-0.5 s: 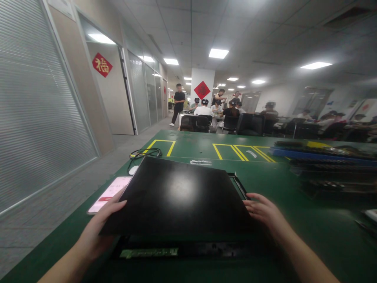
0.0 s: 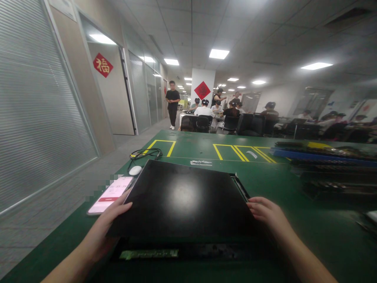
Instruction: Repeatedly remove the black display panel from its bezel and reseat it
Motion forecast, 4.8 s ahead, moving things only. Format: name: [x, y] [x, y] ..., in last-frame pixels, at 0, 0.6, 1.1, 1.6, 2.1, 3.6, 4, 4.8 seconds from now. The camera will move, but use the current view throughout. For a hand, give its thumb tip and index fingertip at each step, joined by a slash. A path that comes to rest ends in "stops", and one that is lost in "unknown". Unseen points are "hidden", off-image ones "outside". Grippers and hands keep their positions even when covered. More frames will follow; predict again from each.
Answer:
black display panel: [184, 198] [190, 200] [192, 201] stops
left hand: [136, 199]/[137, 185] [140, 199]/[142, 186] [142, 201]/[144, 189] stops

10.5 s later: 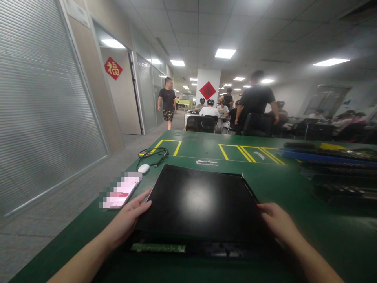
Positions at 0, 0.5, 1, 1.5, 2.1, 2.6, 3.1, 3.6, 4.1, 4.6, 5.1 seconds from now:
left hand: [156, 201]/[157, 188] [153, 201]/[155, 188] [152, 203]/[154, 191] [154, 206]/[156, 194] [155, 209]/[156, 197] [155, 211]/[155, 199] [155, 212]/[154, 200] [154, 209]/[155, 197] [147, 227]/[156, 204] [142, 235]/[155, 208] [143, 236]/[158, 210]

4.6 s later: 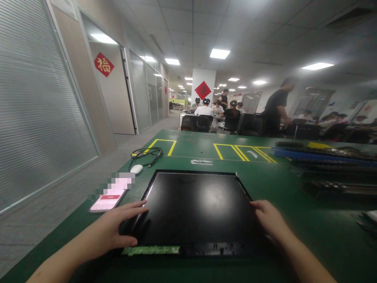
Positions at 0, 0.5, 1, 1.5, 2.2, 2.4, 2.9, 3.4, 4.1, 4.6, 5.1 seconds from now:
black display panel: [196, 206] [196, 206] [197, 205] [197, 204] [197, 204] [197, 205] [196, 205] [196, 203] stops
left hand: [134, 238]/[148, 209] [135, 239]/[151, 211] [135, 237]/[152, 216] [135, 237]/[151, 215] [137, 213]/[146, 207] [136, 213]/[146, 206] [137, 212]/[145, 197] [139, 210]/[146, 200] [143, 204]/[142, 193] [148, 208]/[150, 198] [141, 207]/[150, 201]

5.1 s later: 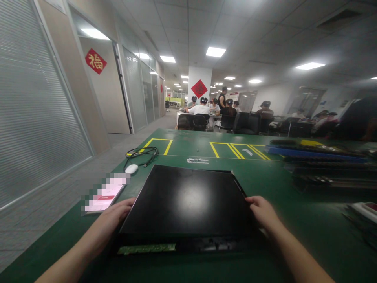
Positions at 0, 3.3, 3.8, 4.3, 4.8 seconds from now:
black display panel: [190, 200] [278, 185] [273, 183] [273, 183] [270, 178]
left hand: [136, 207]/[146, 200] [137, 214]/[147, 206] stops
right hand: [252, 206]/[245, 200] [285, 197]/[295, 199] [279, 202]/[287, 200] [279, 201]/[285, 199] [280, 195]/[285, 192]

